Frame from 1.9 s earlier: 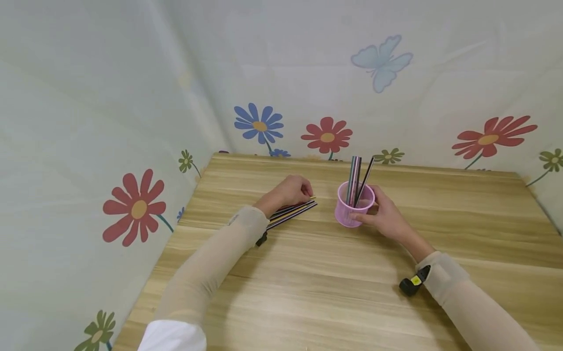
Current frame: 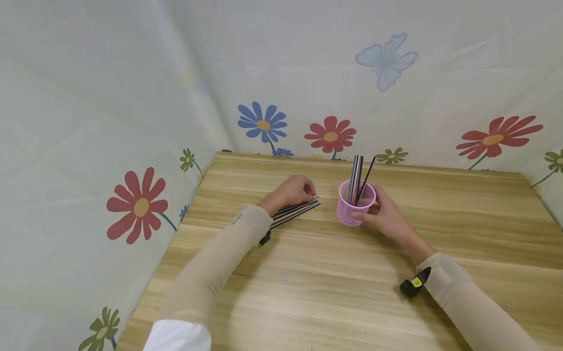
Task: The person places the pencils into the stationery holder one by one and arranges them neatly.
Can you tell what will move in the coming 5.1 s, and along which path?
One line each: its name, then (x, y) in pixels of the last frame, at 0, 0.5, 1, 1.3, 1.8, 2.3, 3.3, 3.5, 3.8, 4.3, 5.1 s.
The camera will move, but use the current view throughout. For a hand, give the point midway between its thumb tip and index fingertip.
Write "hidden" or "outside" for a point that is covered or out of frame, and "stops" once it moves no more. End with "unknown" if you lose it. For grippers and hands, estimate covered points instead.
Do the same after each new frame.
yellow pencil: (296, 203) (296, 203) (292, 200) (288, 188) (303, 177) (320, 173) (345, 164) (347, 169) (352, 177) (356, 183) (360, 181)
left hand: (307, 197) (307, 197) (306, 191) (305, 175) (312, 161) (326, 154) (338, 137) (339, 141) (347, 150) (350, 159) (343, 163)

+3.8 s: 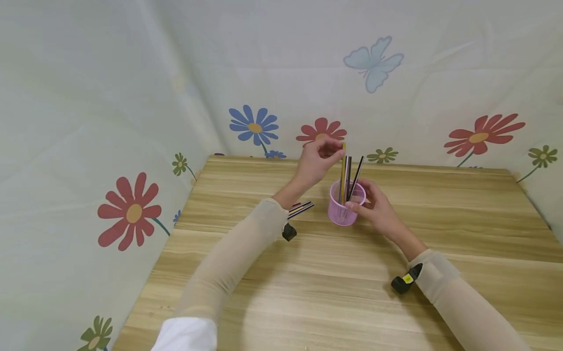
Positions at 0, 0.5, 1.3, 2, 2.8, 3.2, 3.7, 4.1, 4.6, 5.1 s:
red striped pencil: (296, 206) (296, 206) (296, 206) (296, 206) (296, 206) (296, 206) (272, 213) (271, 216) (270, 198) (288, 188)
left hand: (337, 150) (341, 159) (334, 164) (304, 176) (290, 201) (290, 203) (290, 204) (291, 203) (291, 183) (302, 172)

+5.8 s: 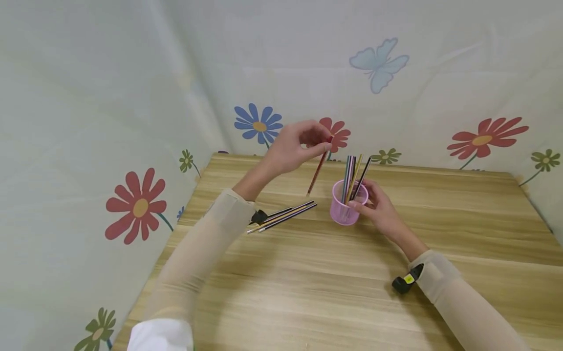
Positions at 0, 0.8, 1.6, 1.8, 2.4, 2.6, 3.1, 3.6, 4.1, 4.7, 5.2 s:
red striped pencil: (319, 167) (331, 150) (340, 175) (341, 178) stops
left hand: (324, 145) (321, 125) (334, 150) (336, 155) (337, 162) (336, 162) (334, 162) (317, 174) (292, 196) (280, 206) (281, 208)

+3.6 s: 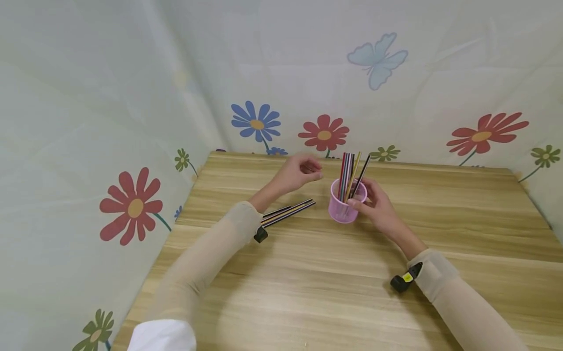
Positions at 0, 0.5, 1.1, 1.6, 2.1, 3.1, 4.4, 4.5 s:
dark green pencil: (273, 213) (273, 213) (273, 213) (266, 212) (266, 209) (291, 192) (343, 169) (344, 171)
left hand: (316, 172) (291, 194) (279, 205) (280, 206) (280, 205) (300, 173) (337, 143) (338, 147)

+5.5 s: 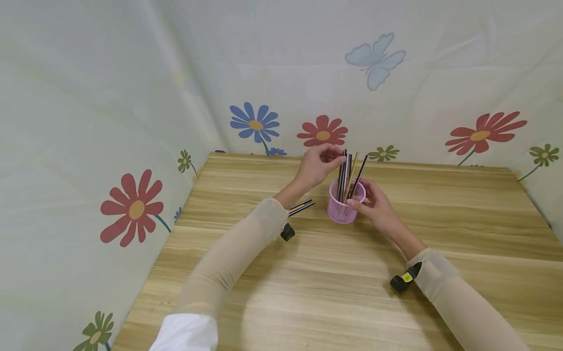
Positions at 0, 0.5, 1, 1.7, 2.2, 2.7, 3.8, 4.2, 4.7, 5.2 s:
dark blue striped pencil: (299, 206) (299, 206) (299, 206) (299, 206) (299, 206) (299, 206) (284, 209) (283, 195) (292, 180) (314, 167)
left hand: (336, 157) (335, 157) (327, 159) (304, 174) (300, 192) (302, 196) (301, 196) (303, 181) (308, 163) (322, 143)

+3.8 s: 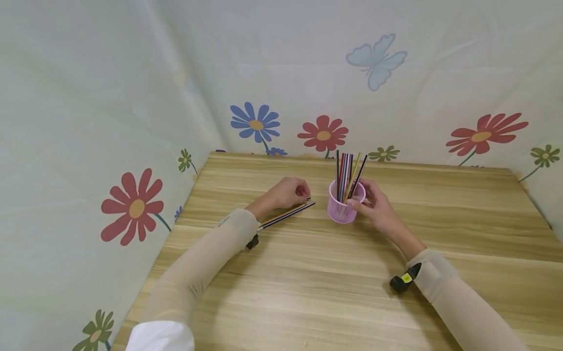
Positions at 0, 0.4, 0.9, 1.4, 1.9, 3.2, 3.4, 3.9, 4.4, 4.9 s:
dark blue striped pencil: (285, 211) (284, 197) (293, 181) (316, 168) (334, 160) (343, 176) (344, 177) stops
left hand: (302, 196) (303, 181) (309, 163) (323, 144) (327, 131) (338, 151) (339, 153) (327, 155) (306, 174) (294, 200)

